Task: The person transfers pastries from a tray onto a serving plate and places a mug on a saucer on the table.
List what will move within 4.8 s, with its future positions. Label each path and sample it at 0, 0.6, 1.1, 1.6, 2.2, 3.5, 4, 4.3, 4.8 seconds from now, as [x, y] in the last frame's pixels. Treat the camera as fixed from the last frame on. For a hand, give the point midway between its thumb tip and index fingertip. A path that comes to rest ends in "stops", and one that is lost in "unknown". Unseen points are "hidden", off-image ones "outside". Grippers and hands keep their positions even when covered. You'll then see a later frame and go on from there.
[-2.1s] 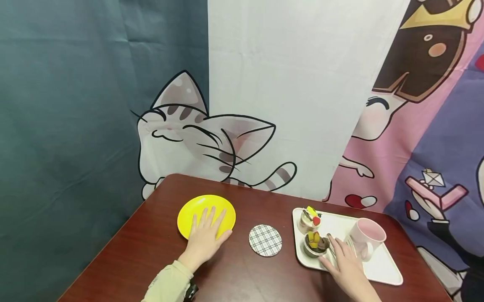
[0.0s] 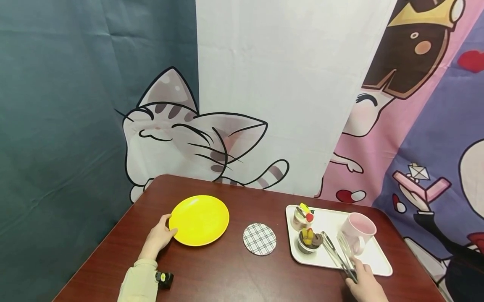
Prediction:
metal tongs: [343, 258] [348, 262] [338, 265] [328, 268] [319, 258] [318, 257] [318, 259] stops
chocolate fruit cupcake: [309, 240] [309, 240] [309, 240] [306, 239] [303, 234] stops

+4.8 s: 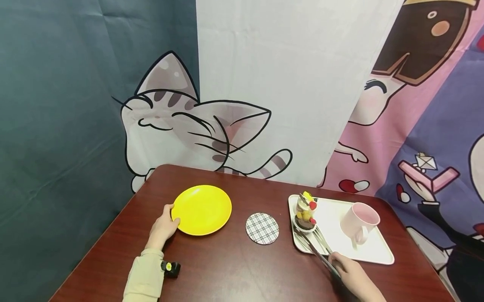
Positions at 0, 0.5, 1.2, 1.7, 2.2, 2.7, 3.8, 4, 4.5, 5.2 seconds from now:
metal tongs: [321, 253] [323, 255] [318, 247] [316, 244] [318, 244] [316, 243] [292, 232] [283, 230] [271, 230] [256, 218]
chocolate fruit cupcake: [306, 222] [306, 222] [306, 222] [308, 221] [307, 222] [306, 221] [279, 210] [269, 208] [256, 209] [242, 198]
right hand: [331, 265] [330, 264] [319, 252] [318, 254] [322, 250] [321, 252] [296, 240] [287, 237] [274, 235] [258, 223]

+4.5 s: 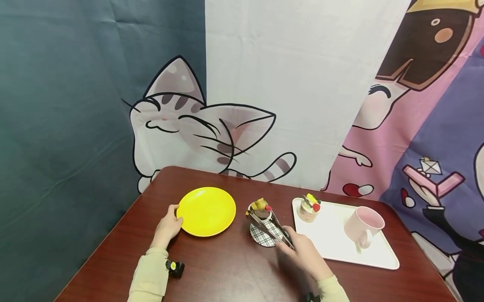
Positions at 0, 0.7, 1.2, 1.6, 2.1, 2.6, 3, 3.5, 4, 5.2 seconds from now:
metal tongs: [275, 232] [261, 220] [245, 218] [234, 219] [221, 220] [213, 217] [211, 218] [210, 220] [213, 221] [254, 220]
chocolate fruit cupcake: [261, 211] [247, 199] [233, 200] [220, 202] [209, 205] [200, 203] [197, 203] [198, 208] stops
right hand: [278, 237] [263, 225] [248, 224] [236, 226] [225, 228] [216, 225] [213, 224] [214, 229] [216, 232] [256, 228]

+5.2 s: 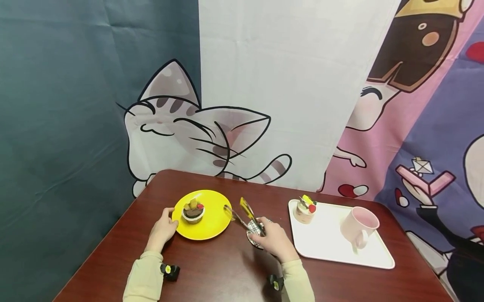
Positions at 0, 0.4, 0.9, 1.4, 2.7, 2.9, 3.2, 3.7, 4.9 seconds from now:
metal tongs: [250, 222] [277, 219] [304, 219] [326, 223] [324, 235] [323, 235] [320, 232] [316, 229] [311, 218]
right hand: [252, 230] [277, 226] [304, 224] [326, 230] [327, 242] [324, 240] [321, 237] [318, 234] [312, 223]

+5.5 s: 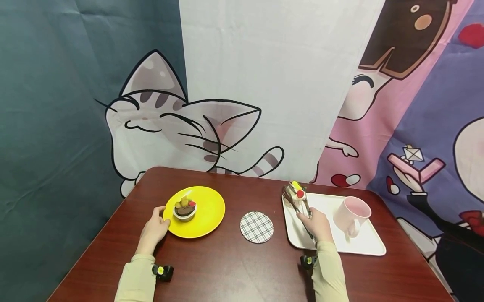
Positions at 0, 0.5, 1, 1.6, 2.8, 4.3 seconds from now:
metal tongs: [303, 211] [305, 213] [304, 212] [303, 212] [281, 208] [248, 208]
round cream cake with red fruit: [296, 195] [297, 194] [298, 192] [295, 191] [270, 189] [234, 189]
right hand: [303, 214] [305, 216] [305, 217] [303, 216] [280, 211] [249, 210]

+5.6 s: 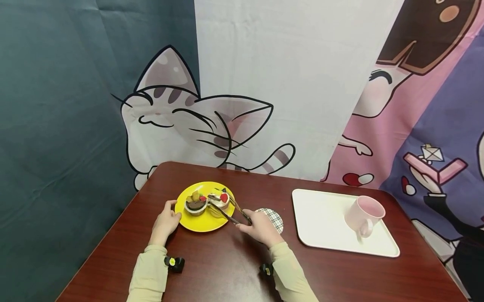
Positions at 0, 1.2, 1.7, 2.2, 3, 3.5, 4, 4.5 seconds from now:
metal tongs: [237, 216] [228, 218] [232, 223] [244, 223] [289, 213] [313, 218] [324, 219] [330, 224]
right hand: [238, 223] [230, 224] [236, 232] [248, 230] [291, 218] [312, 219] [323, 222] [329, 227]

